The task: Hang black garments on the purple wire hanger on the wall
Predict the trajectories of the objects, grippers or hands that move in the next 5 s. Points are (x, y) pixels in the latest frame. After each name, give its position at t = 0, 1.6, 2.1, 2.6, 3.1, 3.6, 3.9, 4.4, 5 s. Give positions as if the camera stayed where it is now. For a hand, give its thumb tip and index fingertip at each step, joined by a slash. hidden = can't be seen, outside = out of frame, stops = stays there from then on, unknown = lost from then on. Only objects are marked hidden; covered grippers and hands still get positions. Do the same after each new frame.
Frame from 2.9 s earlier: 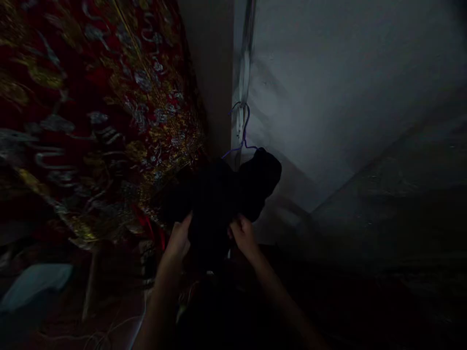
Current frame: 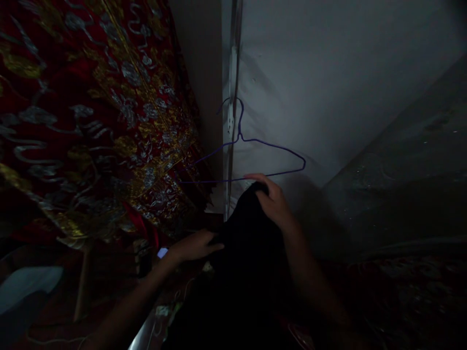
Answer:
black garment: (244, 248) (241, 195) (256, 208) (216, 216) (234, 196) (230, 192) (228, 190) (224, 189) (223, 192)
purple wire hanger: (239, 151) (234, 144) (258, 135) (200, 171) (232, 145) (228, 146) stops
left hand: (223, 247)/(218, 248) (206, 155)/(208, 150) (224, 156)/(228, 144) (203, 171)/(200, 187) (235, 136)/(231, 147) (208, 150)/(210, 151) (208, 216)/(206, 211) (218, 228)/(212, 218) (228, 236)/(228, 239)
right hand: (254, 194)/(243, 185) (298, 164)/(283, 178) (307, 208)/(300, 188) (278, 202)/(276, 203) (231, 218)/(231, 228) unknown

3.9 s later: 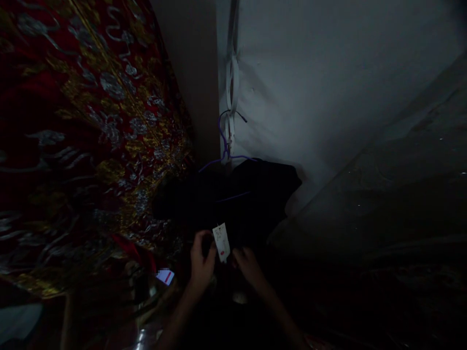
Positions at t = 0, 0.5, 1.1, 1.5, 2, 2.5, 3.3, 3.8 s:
black garment: (230, 204) (225, 204) (225, 208) (228, 205) (224, 203) (222, 205) (222, 204) (231, 220)
left hand: (211, 237)/(209, 231) (223, 249)/(215, 236) (234, 255)/(234, 259) (227, 248)/(227, 248) (226, 251)/(226, 241) (229, 250)/(232, 246) (178, 185)/(180, 186) (190, 228)/(196, 233)
right hand: (231, 248)/(233, 258) (236, 252)/(239, 270) (232, 242)/(236, 258) (229, 234)/(235, 246) (229, 245)/(230, 247) (242, 213)/(243, 220) (226, 207)/(229, 215) (230, 237)/(234, 240)

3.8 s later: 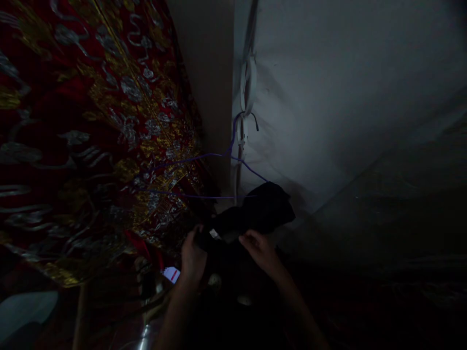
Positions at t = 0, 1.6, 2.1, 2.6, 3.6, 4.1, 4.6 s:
black garment: (241, 222) (245, 221) (254, 225) (253, 204) (251, 226) (232, 224) (224, 215)
purple wire hanger: (225, 167) (244, 166) (235, 165) (224, 150) (277, 158) (249, 159) (249, 159)
left hand: (200, 228)/(206, 233) (202, 187)/(210, 183) (204, 172)/(206, 164) (202, 165)/(204, 158) (199, 202)/(212, 203) (199, 226)/(197, 222) unknown
right hand: (240, 239)/(243, 242) (305, 189)/(321, 169) unknown

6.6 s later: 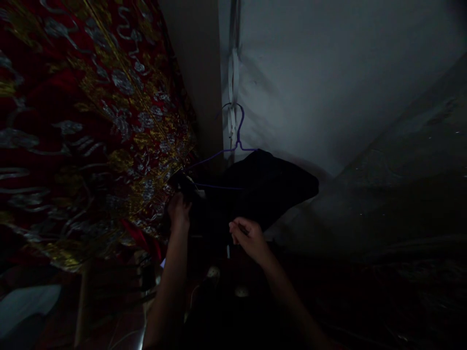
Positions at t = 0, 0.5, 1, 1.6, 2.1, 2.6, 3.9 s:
black garment: (244, 199) (243, 271) (251, 255) (222, 224) (255, 210) (247, 205) (182, 239)
purple wire hanger: (237, 154) (237, 154) (237, 154) (246, 163) (237, 157) (238, 155) (174, 173)
left hand: (184, 193)/(184, 197) (242, 229)/(244, 231) (222, 253)/(219, 260) (200, 182)/(205, 170) (196, 168)/(196, 164) (194, 171)/(195, 166) (176, 172)/(166, 187)
right hand: (230, 223)/(234, 235) (237, 242)/(236, 229) (262, 192)/(256, 181) (263, 193)/(258, 189) unknown

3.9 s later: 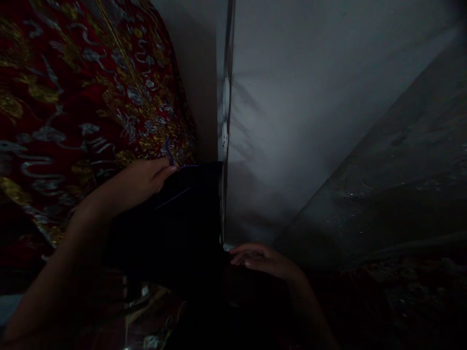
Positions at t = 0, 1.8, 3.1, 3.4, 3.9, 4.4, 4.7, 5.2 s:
black garment: (175, 228) (220, 198) (216, 197) (217, 195) (233, 203) (222, 259) (228, 256) (217, 239)
purple wire hanger: (174, 169) (212, 157) stops
left hand: (175, 170)/(165, 183) (190, 186)/(193, 183) (214, 192)/(218, 186) (188, 173)/(190, 173) (186, 211)/(184, 213) (220, 227)/(224, 221) (208, 255)/(209, 255) (177, 223)/(172, 227)
right hand: (243, 264)/(231, 254) (226, 218)/(226, 233) (219, 189)/(218, 198) (218, 199)/(218, 208) (225, 222)/(227, 232) (225, 239)/(219, 242) (224, 203)/(214, 195) (241, 194)/(242, 200)

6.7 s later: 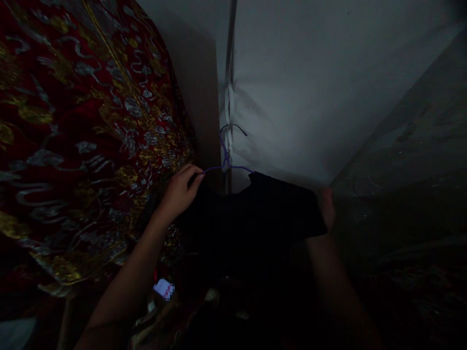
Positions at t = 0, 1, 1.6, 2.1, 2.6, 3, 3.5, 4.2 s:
black garment: (244, 222) (230, 253) (228, 267) (236, 231) (216, 218) (216, 224) (234, 214) (242, 217)
purple wire hanger: (227, 169) (222, 214) (238, 198) (231, 164) stops
left hand: (204, 175)/(205, 176) (236, 208)/(239, 209) (232, 206)/(243, 193) (178, 226)/(179, 222) (199, 237)/(199, 237) (192, 257)/(179, 255) (249, 272)/(248, 267) (233, 242)/(235, 236)
right hand: (327, 182)/(301, 183) (255, 218)/(253, 203) (303, 206)/(293, 207) (309, 184)/(302, 185) (220, 232)/(220, 232) (238, 249)/(243, 267) (248, 267)/(250, 286) (245, 201)/(241, 217)

